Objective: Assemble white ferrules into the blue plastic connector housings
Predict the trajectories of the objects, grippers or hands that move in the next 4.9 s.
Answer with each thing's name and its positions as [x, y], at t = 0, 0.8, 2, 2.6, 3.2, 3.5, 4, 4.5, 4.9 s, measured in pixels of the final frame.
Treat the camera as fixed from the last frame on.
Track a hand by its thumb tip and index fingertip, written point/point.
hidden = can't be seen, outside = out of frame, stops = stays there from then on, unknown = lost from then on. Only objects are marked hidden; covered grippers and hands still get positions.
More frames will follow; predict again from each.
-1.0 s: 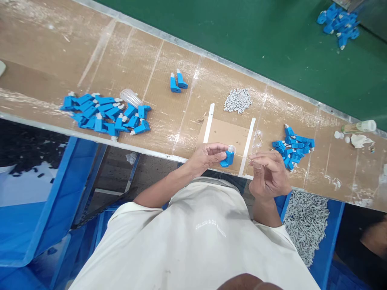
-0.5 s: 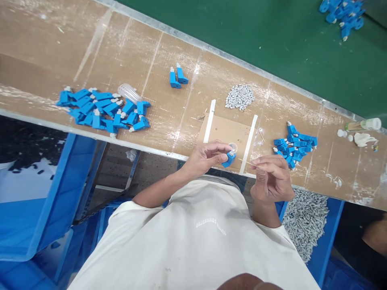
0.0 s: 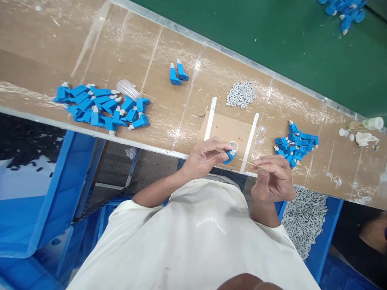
blue connector housing with white tip: [229, 156] [229, 158] [223, 153] [221, 151] [221, 152] [220, 157] stops
thin wooden toothpick: [246, 161] [242, 157] [241, 147] [244, 145] [241, 148] [240, 150] [237, 153] hidden hidden
left hand: [231, 157]/[233, 151] [229, 153]/[231, 152] [225, 153]/[227, 149] [223, 151]/[224, 148] [221, 152]/[225, 149] [222, 154]/[225, 153] [222, 156]/[226, 154] [222, 158]/[225, 158] [223, 160]/[227, 159]
right hand: [260, 166]/[257, 168] [252, 163]/[249, 162] [246, 148]/[241, 147] [248, 151]/[248, 140] [231, 159]/[221, 155] [231, 159]/[221, 155] [245, 157]/[241, 154] [238, 161]/[243, 168] [227, 159]/[240, 174]

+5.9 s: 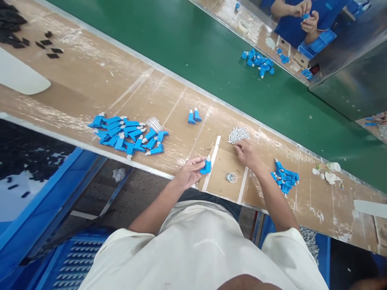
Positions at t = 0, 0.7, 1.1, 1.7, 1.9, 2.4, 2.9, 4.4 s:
blue connector housing with white tip: [206, 167] [207, 166] [206, 167] [206, 165] [206, 166] [209, 164] [214, 167] [220, 176]
small white ferrule: hidden hidden hidden hidden hidden [236, 143] [239, 150] [225, 173]
left hand: [206, 163]/[206, 162] [207, 163]/[207, 161] [206, 163]/[206, 161] [205, 162]/[206, 160] [205, 162]/[206, 161] [209, 161]/[209, 159] [215, 163]/[215, 162] [220, 174]/[221, 169]
right hand: [236, 145]/[233, 147] [230, 141]/[227, 143] [229, 141]/[228, 143] [224, 140]/[224, 142] [227, 140]/[226, 144] [237, 145]/[236, 144] [239, 150]/[236, 148] [225, 176]/[225, 173]

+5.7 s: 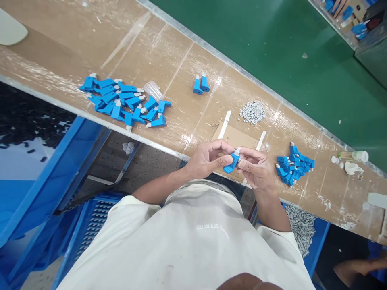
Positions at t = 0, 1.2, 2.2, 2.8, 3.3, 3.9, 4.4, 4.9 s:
blue connector housing with white tip: [232, 162] [232, 168] [233, 171] [204, 111] [188, 80] [192, 68] [195, 58] [195, 58]
blue connector housing with white tip: hidden hidden hidden hidden hidden hidden [292, 152] [290, 161]
left hand: [233, 159]/[234, 157] [232, 167]/[233, 165] [235, 172]/[238, 167] [129, 71]/[122, 72] [190, 74]/[186, 74] [213, 81]/[206, 69] [246, 106]/[246, 90] [292, 174]/[288, 159]
right hand: [239, 164]/[236, 151] [229, 175]/[228, 162] [231, 175]/[233, 168] [233, 185]/[230, 177] [248, 194]/[244, 188] [265, 192]/[260, 185] [289, 150]/[287, 152] [293, 164]/[283, 155]

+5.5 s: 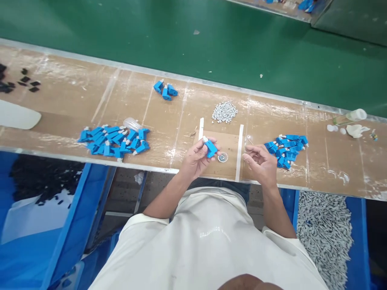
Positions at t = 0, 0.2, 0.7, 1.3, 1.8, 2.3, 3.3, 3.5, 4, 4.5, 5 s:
blue connector housing with white tip: [210, 147] [200, 146] [203, 150] [206, 151] [218, 159] [219, 161] [215, 161] [210, 160] [207, 157] [203, 159] [207, 158]
thin wooden toothpick: hidden hidden [226, 155] [224, 155] [234, 152] [228, 155] [231, 152] [229, 153] hidden hidden hidden
left hand: [210, 145]/[214, 140] [202, 144]/[204, 138] [203, 147]/[207, 141] [206, 149]/[208, 147] [217, 154]/[221, 158] [219, 155]/[221, 161] [215, 156]/[220, 160] [212, 155]/[216, 158] [207, 153]/[210, 153] [205, 154]/[207, 153] [207, 153]/[210, 152]
right hand: [242, 154]/[243, 147] [229, 158]/[231, 152] [226, 156]/[223, 155] [223, 155]/[220, 157] [243, 149]/[242, 150] [237, 156]/[232, 154] [242, 153]/[237, 151] [233, 153]/[228, 151] [224, 128]/[221, 127] [215, 123]/[215, 127] [230, 137]/[231, 137]

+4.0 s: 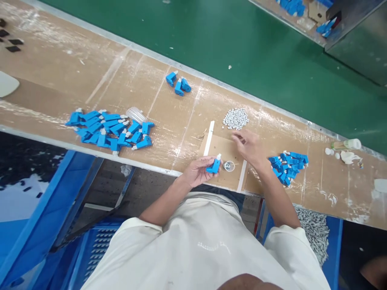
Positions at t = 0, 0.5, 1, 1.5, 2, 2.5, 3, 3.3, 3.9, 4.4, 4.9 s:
blue connector housing with white tip: [214, 166] [211, 164] [224, 169] [247, 174] [238, 166] [235, 166] [231, 168] [232, 170] [237, 176] [236, 175] [234, 172]
small white ferrule: hidden hidden [246, 154] [250, 167] [252, 160] [253, 159] [252, 164] [243, 168] [241, 168] [238, 166] [236, 165]
left hand: [215, 161]/[218, 161] [213, 163]/[215, 161] [217, 163]/[219, 162] [237, 163]/[237, 163] [232, 158]/[232, 158] [231, 157]/[232, 159] [231, 157]/[231, 159] [230, 159]/[230, 159] [235, 165]/[234, 163] stops
right hand: [233, 137]/[231, 135] [224, 130]/[223, 133] [247, 152]/[244, 150] [252, 168]/[249, 165] [254, 161]/[249, 158] [255, 161]/[251, 157] [254, 165]/[253, 161] [244, 170]/[246, 167] [241, 169]/[242, 168] [238, 169]/[240, 168] [235, 168]/[239, 167]

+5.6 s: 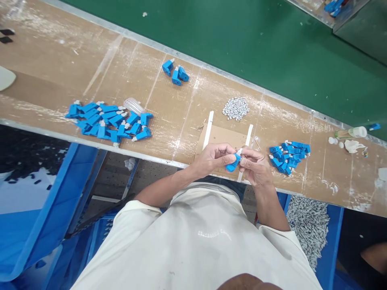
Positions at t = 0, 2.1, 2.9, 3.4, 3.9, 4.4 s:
blue connector housing with white tip: [233, 162] hidden [179, 73] stops
blue connector housing with white tip: hidden hidden [308, 151] [288, 154] [307, 150] hidden
left hand: [238, 157]/[235, 161] [193, 85]/[191, 84] [246, 136]/[243, 128] [284, 161]/[277, 149] [243, 141]/[233, 139] [228, 127]/[220, 125]
right hand: [239, 162]/[237, 153] [305, 162]/[301, 161] [306, 147]/[304, 151] [302, 154]/[286, 149] [316, 155]/[308, 155] [265, 142]/[261, 142]

